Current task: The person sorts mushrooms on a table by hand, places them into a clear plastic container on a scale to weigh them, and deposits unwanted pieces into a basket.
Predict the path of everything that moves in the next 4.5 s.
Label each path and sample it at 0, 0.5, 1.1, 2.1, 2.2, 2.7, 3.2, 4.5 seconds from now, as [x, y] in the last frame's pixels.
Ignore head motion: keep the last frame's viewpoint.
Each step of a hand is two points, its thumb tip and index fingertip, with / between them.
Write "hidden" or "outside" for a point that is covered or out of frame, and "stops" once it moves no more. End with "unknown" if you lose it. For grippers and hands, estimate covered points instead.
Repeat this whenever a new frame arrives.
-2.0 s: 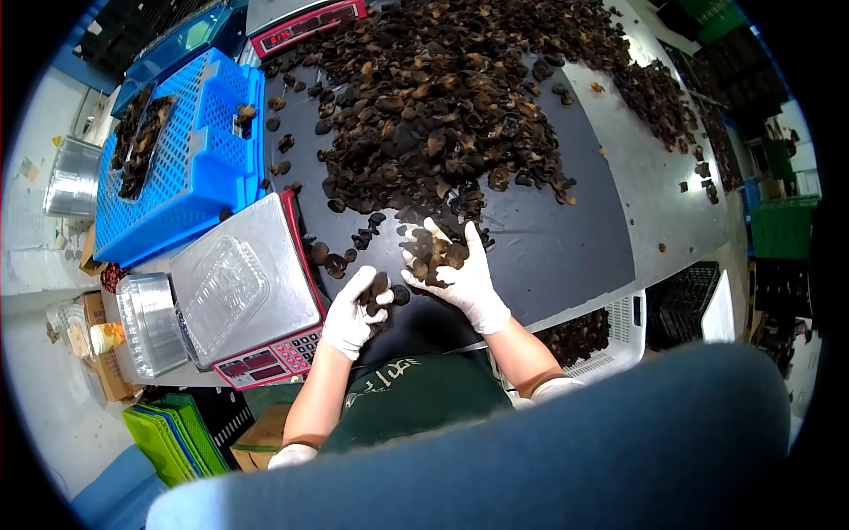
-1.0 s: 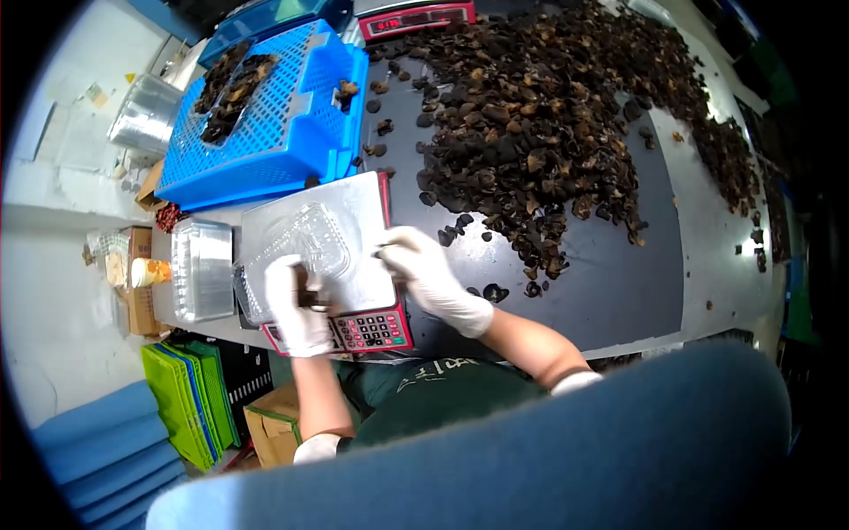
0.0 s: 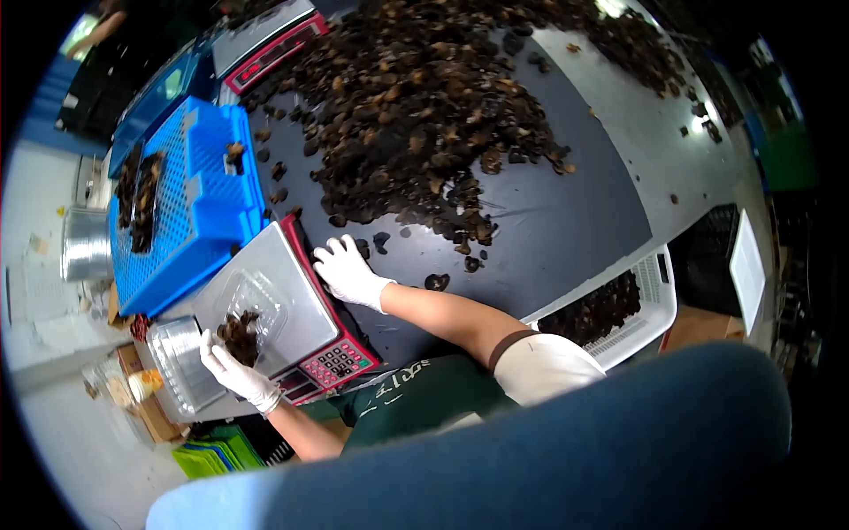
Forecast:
handful of dark mushrooms: hidden hidden [406, 243] [415, 280] [415, 279] [412, 281] [414, 276] [411, 227]
handful of dark mushrooms: hidden hidden [461, 224] [471, 230] [474, 226] [487, 217] [468, 264] [478, 239]
left hand: [212, 347]/[207, 333] [370, 252]/[366, 236] [407, 258]/[404, 244] [419, 288]/[415, 259] [423, 287]/[417, 259] [379, 255]/[412, 243] [377, 258]/[408, 242] [411, 231]/[411, 214]
right hand: [328, 280]/[324, 269] [418, 266]/[419, 260] [457, 232]/[454, 213] [491, 199]/[448, 198] [493, 196]/[452, 192] [504, 195]/[462, 187] [457, 279]/[441, 272] [474, 245]/[473, 231]

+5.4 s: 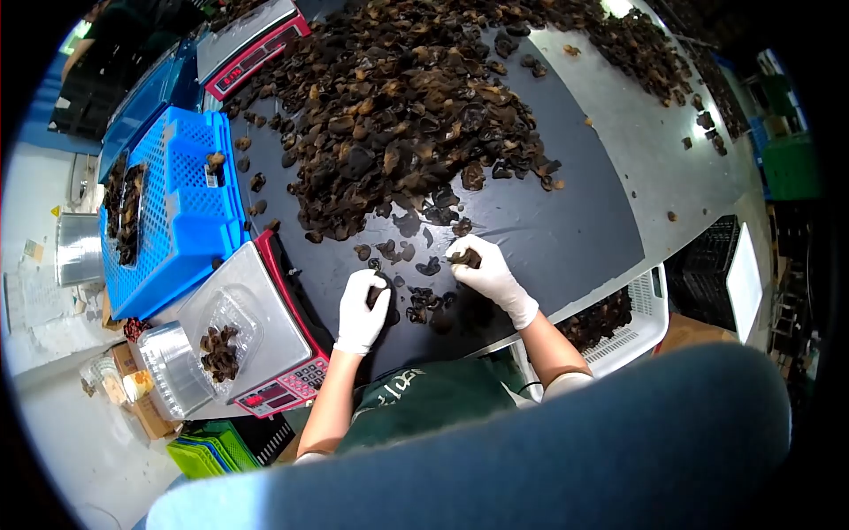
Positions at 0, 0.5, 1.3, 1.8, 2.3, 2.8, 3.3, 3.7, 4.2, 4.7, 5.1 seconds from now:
handful of dark mushrooms: [377, 295] [378, 311] [340, 351] [208, 356] hidden hidden hidden hidden hidden hidden hidden
handful of dark mushrooms: [466, 258] [462, 253] [410, 288] [218, 355] hidden hidden hidden hidden hidden hidden hidden
small handful of dark mushrooms: hidden hidden hidden hidden hidden hidden [392, 263] [385, 289] [386, 291] [365, 314] [203, 364]
handful of dark mushrooms: hidden hidden hidden hidden hidden [485, 246] [490, 213] [498, 218] [508, 225] [421, 250] [223, 330]
left hand: [385, 291]/[379, 283] [390, 309]/[384, 298] [350, 348]/[342, 340] [202, 349]/[197, 343] [196, 354]/[191, 338] [400, 268]/[399, 246] [405, 264]/[405, 251] [363, 264]/[382, 261] [377, 262]/[387, 268] [338, 290]/[356, 285] [184, 365]/[189, 351]
right hand: [452, 269]/[453, 259] [452, 259]/[454, 253] [404, 281]/[403, 277] [226, 357]/[211, 344] [355, 249]/[338, 234] [492, 237]/[482, 221] [470, 209]/[464, 199] [434, 236]/[439, 214] [509, 217]/[509, 207] [425, 218]/[404, 227] [221, 339]/[207, 330]

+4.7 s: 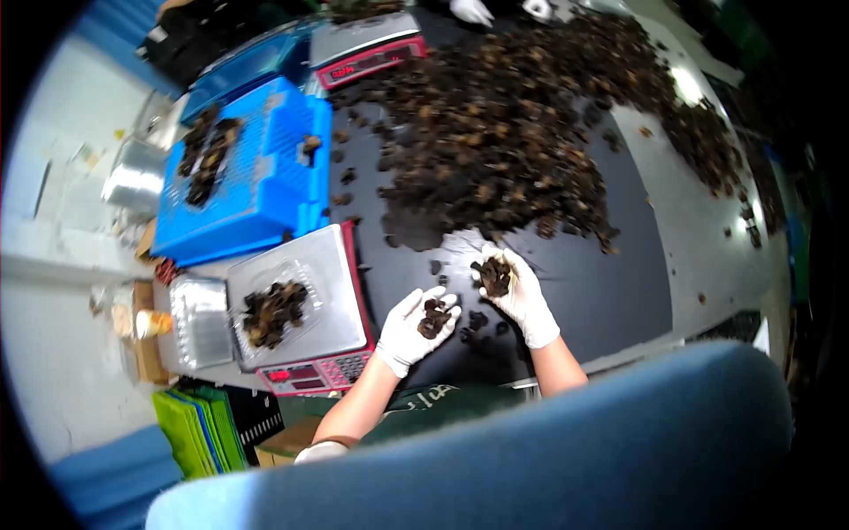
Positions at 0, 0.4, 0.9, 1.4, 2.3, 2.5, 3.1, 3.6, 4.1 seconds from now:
small handful of dark mushrooms: [434, 318] [252, 321] hidden hidden hidden hidden hidden hidden hidden
handful of dark mushrooms: [495, 276] [292, 294] hidden hidden hidden hidden hidden hidden hidden
dark mushroom piece: hidden hidden hidden [307, 265] [433, 298] [462, 289] hidden hidden hidden
dark mushroom piece: hidden hidden hidden hidden hidden hidden [438, 300] [330, 341] hidden
left hand: [414, 291]/[435, 290] [231, 315]/[241, 305] [217, 317]/[219, 297] [231, 330]/[226, 320] [265, 338]/[250, 320] [407, 304]/[410, 285] [445, 300]/[443, 297] [320, 340]/[319, 334] [293, 338]/[287, 336]
right hand: [506, 249]/[486, 252] [287, 301]/[276, 288] [284, 285]/[267, 264] [301, 274]/[292, 260] [436, 306]/[426, 287] [471, 296]/[456, 272] [465, 278]/[462, 271] [397, 234]/[394, 228] [279, 296]/[271, 283]

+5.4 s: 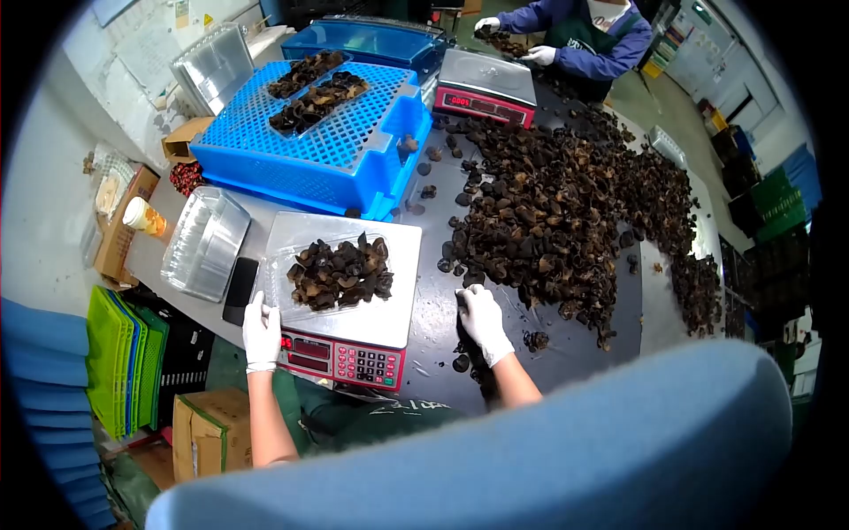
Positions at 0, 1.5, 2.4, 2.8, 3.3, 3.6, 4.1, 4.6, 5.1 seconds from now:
clear plastic container: [336, 274] [353, 276] [358, 278] [358, 278] [352, 188] [354, 145] [360, 116] stops
clear plastic container: [206, 244] [206, 244] [206, 244] [206, 244] [206, 244] [206, 244] [206, 244] [207, 244] [234, 245]
left hand: [276, 311]/[261, 292] [315, 313]/[306, 279] [278, 306]/[268, 281] [290, 305]/[282, 288] [290, 221]/[287, 208] [302, 181]/[294, 170] [252, 188]/[246, 178] [192, 244]/[190, 256] [268, 294]/[268, 294]
right hand: [460, 305]/[460, 288] [351, 283]/[339, 255] [438, 277]/[438, 269] [439, 292]/[435, 278] [425, 193]/[413, 188] [416, 134]/[408, 139] [446, 229]/[434, 227] [540, 317]/[530, 312] [526, 343]/[522, 334]

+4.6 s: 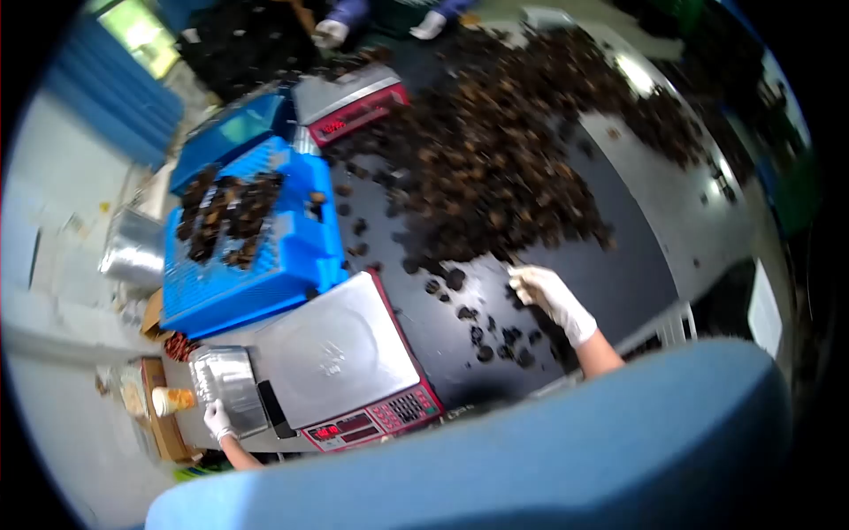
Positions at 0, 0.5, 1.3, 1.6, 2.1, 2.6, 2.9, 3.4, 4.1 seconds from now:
clear plastic container: [228, 390] [239, 386] [323, 358] stops
dark mushroom scraps: [497, 339] [497, 339] [527, 362] [625, 363] hidden hidden hidden hidden hidden
left hand: [217, 397]/[222, 408] [291, 404]/[291, 404] [514, 378]/[498, 339] [600, 381]/[614, 349] [544, 303]/[540, 271] [577, 327]/[579, 295] [624, 371]/[629, 338] [637, 358]/[643, 330] [579, 389]/[582, 368]
right hand: [522, 273]/[510, 274] [527, 301]/[520, 295] [531, 356]/[531, 341] [633, 347]/[636, 337] [510, 400]/[509, 373] [637, 380]/[651, 366] [596, 398]/[603, 384] [572, 419]/[569, 411] [668, 328]/[682, 325]

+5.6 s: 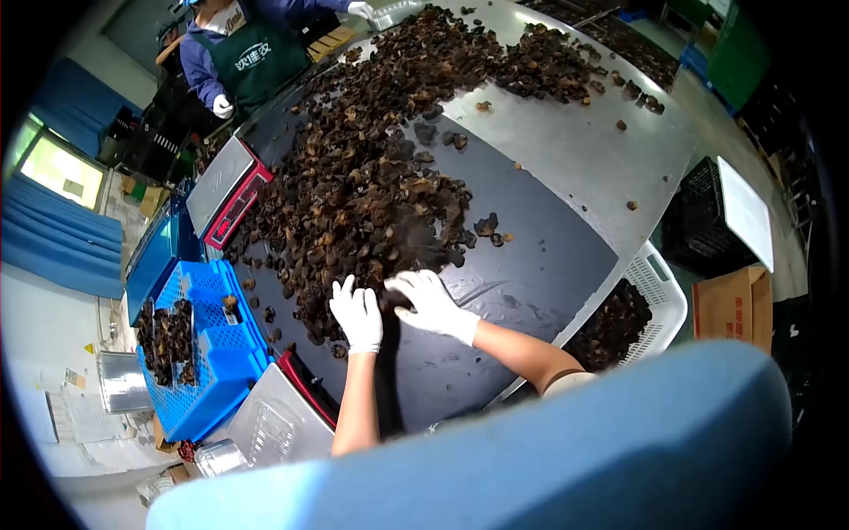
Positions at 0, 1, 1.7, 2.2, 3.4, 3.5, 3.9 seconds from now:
brown mushroom piece: hidden [388, 367] [371, 424] [363, 417] [404, 399] [409, 412] [376, 396]
left hand: [370, 292]/[364, 291] [397, 452]/[393, 436] [398, 452]/[398, 452] [399, 435]/[394, 416] [406, 404]/[404, 395] [413, 418]/[411, 406] [386, 393]/[380, 385]
right hand: [399, 315]/[388, 285] [445, 339]/[435, 322] [463, 343]/[454, 337] [456, 374]/[440, 350] [457, 350]/[451, 348] [449, 346]/[441, 344] [417, 349]/[416, 350]

